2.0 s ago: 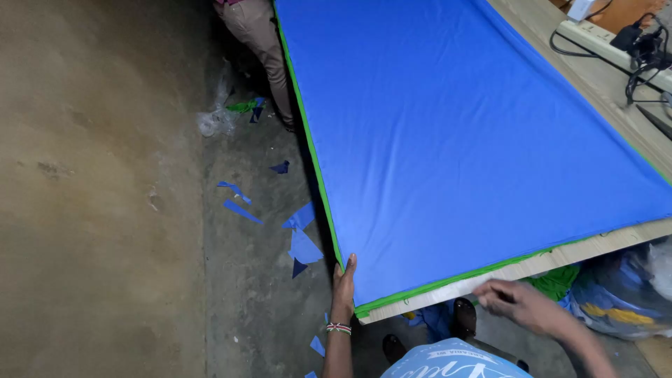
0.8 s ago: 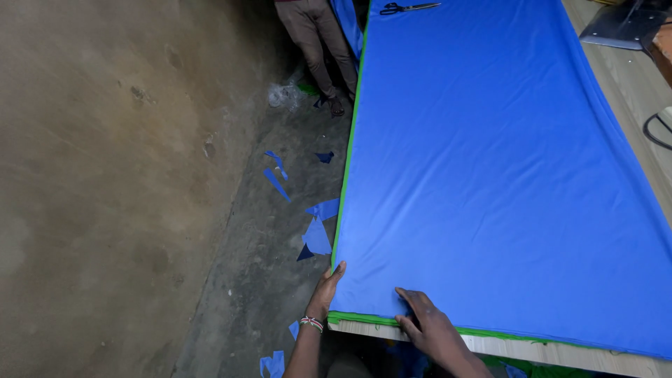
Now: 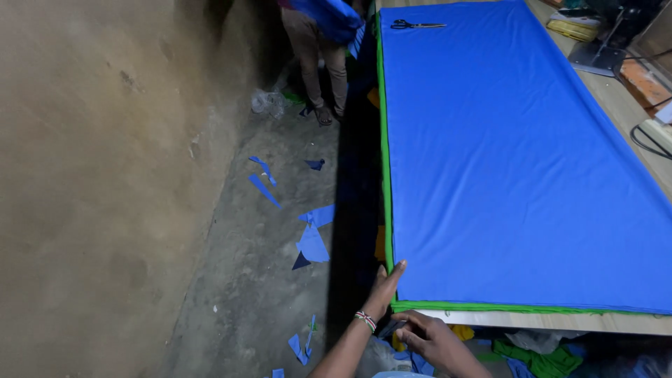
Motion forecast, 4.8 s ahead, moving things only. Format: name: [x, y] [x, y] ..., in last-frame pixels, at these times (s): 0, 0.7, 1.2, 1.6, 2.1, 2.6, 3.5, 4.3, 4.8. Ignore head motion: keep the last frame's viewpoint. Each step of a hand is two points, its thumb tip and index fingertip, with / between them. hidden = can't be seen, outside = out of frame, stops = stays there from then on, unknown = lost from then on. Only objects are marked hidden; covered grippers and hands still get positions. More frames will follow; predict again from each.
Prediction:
large blue fabric sheet: [331, 17] [331, 17] [341, 141] [224, 118] stops
left hand: [403, 262]/[383, 266] [302, 205]/[317, 199] [355, 234]/[361, 232] [351, 298]/[358, 296] [331, 320]/[335, 316] [339, 308]/[345, 306] [325, 297]/[333, 300] [329, 299]/[335, 299] [336, 301]/[339, 301]
right hand: [398, 327]/[389, 319] [482, 230]/[471, 219] [369, 213]/[380, 203] [399, 193]/[402, 180] [368, 337]/[361, 340] [348, 337]/[343, 333] [350, 323]/[344, 316] [381, 309]/[385, 291] [394, 305]/[400, 286]

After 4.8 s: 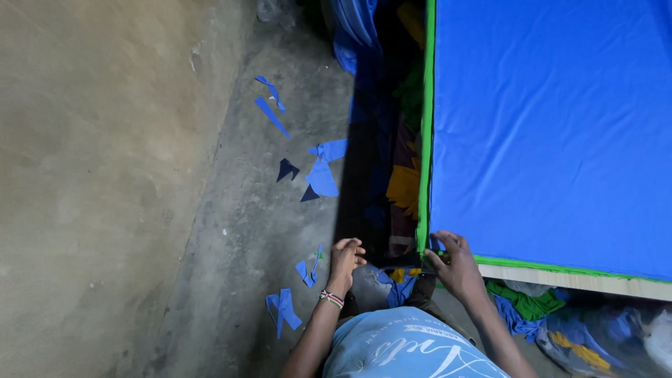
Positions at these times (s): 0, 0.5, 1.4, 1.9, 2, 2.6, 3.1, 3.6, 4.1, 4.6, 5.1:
large blue fabric sheet: [355, 37] [355, 37] [355, 37] [355, 37] [355, 37] [355, 37] [369, 37] [407, 102] [397, 178] [398, 166] [419, 152]
left hand: [358, 241]/[360, 241] [364, 241]/[369, 242] [367, 243]/[371, 246] [367, 246]/[370, 248] [368, 248]/[370, 249] [329, 145]/[284, 126] [385, 140]/[384, 133] [412, 182]/[414, 190] [152, 204]/[143, 199] [411, 178]/[398, 186] [291, 189]/[269, 192]
right hand: [425, 254]/[432, 236] [427, 255]/[429, 237] [425, 260]/[430, 235] [410, 275]/[408, 258] [409, 274]/[406, 259] [461, 190]/[457, 168] [395, 138]/[395, 135] [397, 151]/[395, 136] [576, 162]/[580, 161] [405, 185]/[406, 166] [453, 198]/[454, 183]

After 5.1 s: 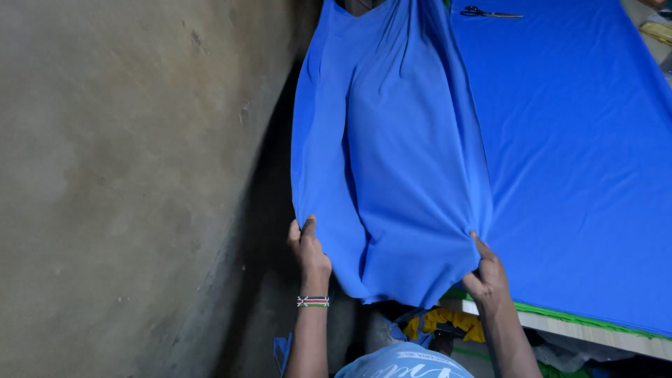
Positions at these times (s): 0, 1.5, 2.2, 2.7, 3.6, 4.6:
large blue fabric sheet: [394, 152] [501, 130] [467, 124] [474, 117] [466, 115] [477, 132]
left hand: [310, 211]/[291, 216] [415, 230]/[407, 224] [373, 219]/[367, 222] [372, 222]/[374, 223] [399, 249]/[407, 252] [381, 274]/[394, 269]
right hand: [453, 229]/[454, 216] [434, 246]/[447, 259] [448, 231]/[452, 233] [443, 225]/[446, 223] [413, 256]/[414, 259] [398, 280]/[399, 286]

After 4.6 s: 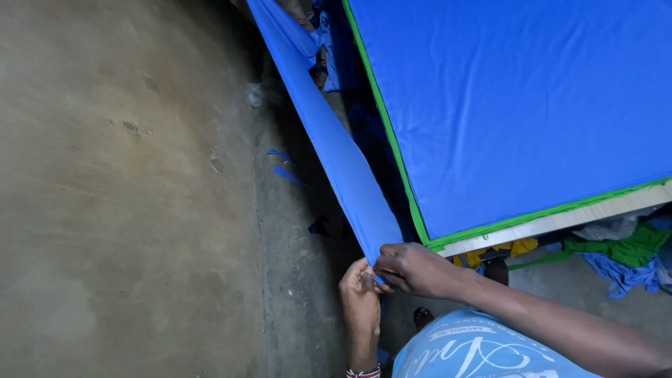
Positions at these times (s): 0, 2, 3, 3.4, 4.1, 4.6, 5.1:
large blue fabric sheet: [331, 142] [215, 173] [349, 132] [430, 91] [533, 62] [536, 61] [543, 94]
left hand: [368, 268]/[379, 257] outside [231, 281]/[230, 282] [306, 251]/[306, 252] [390, 216]/[390, 216] [417, 215]/[414, 214] [421, 217]/[419, 217]
right hand: [379, 272]/[383, 276] [383, 229]/[379, 232] [540, 172]/[547, 187] [635, 120]/[637, 130] outside outside outside

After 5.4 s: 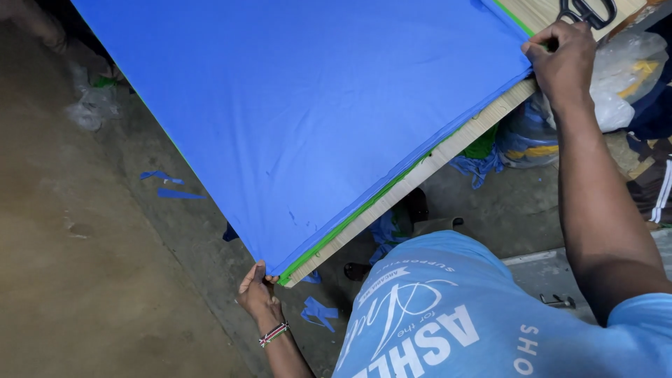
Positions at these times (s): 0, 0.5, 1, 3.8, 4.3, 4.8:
large blue fabric sheet: [304, 100] [306, 104] [299, 70] [256, 15] [270, 25] [270, 25]
left hand: [262, 263]/[260, 261] [262, 265]/[259, 264] [279, 213]/[258, 209] unknown
right hand: [525, 44]/[532, 44] [525, 49]/[534, 48] [528, 48]/[535, 49] outside outside outside

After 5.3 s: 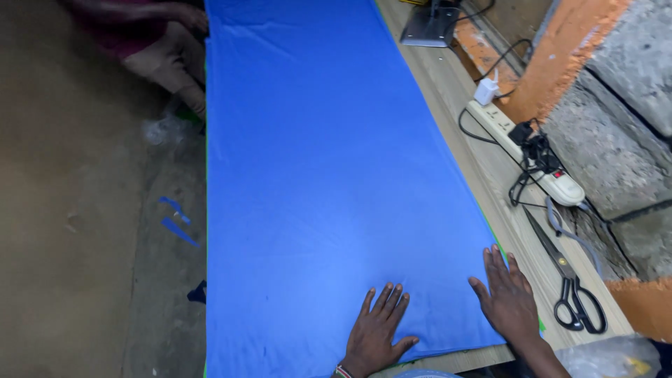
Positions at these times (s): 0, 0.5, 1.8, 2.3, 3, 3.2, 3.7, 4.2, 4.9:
large blue fabric sheet: [336, 178] [336, 178] [371, 236] [364, 212] [360, 217] [345, 224] [367, 240] [374, 226] [369, 199]
left hand: [420, 337]/[408, 294] [411, 336]/[405, 302] [219, 349]/[211, 356] [220, 350]/[224, 366] [228, 345]/[223, 368] [226, 345]/[209, 364] [226, 342]/[227, 353] [218, 348]/[207, 356] [218, 355]/[212, 356]
right hand: [471, 283]/[486, 250] [487, 283]/[491, 254] [503, 293]/[505, 277] [512, 291]/[515, 276] [516, 295]/[523, 277] [544, 294]/[542, 272] [532, 292]/[528, 278] [528, 305]/[534, 306] [542, 303]/[542, 306]

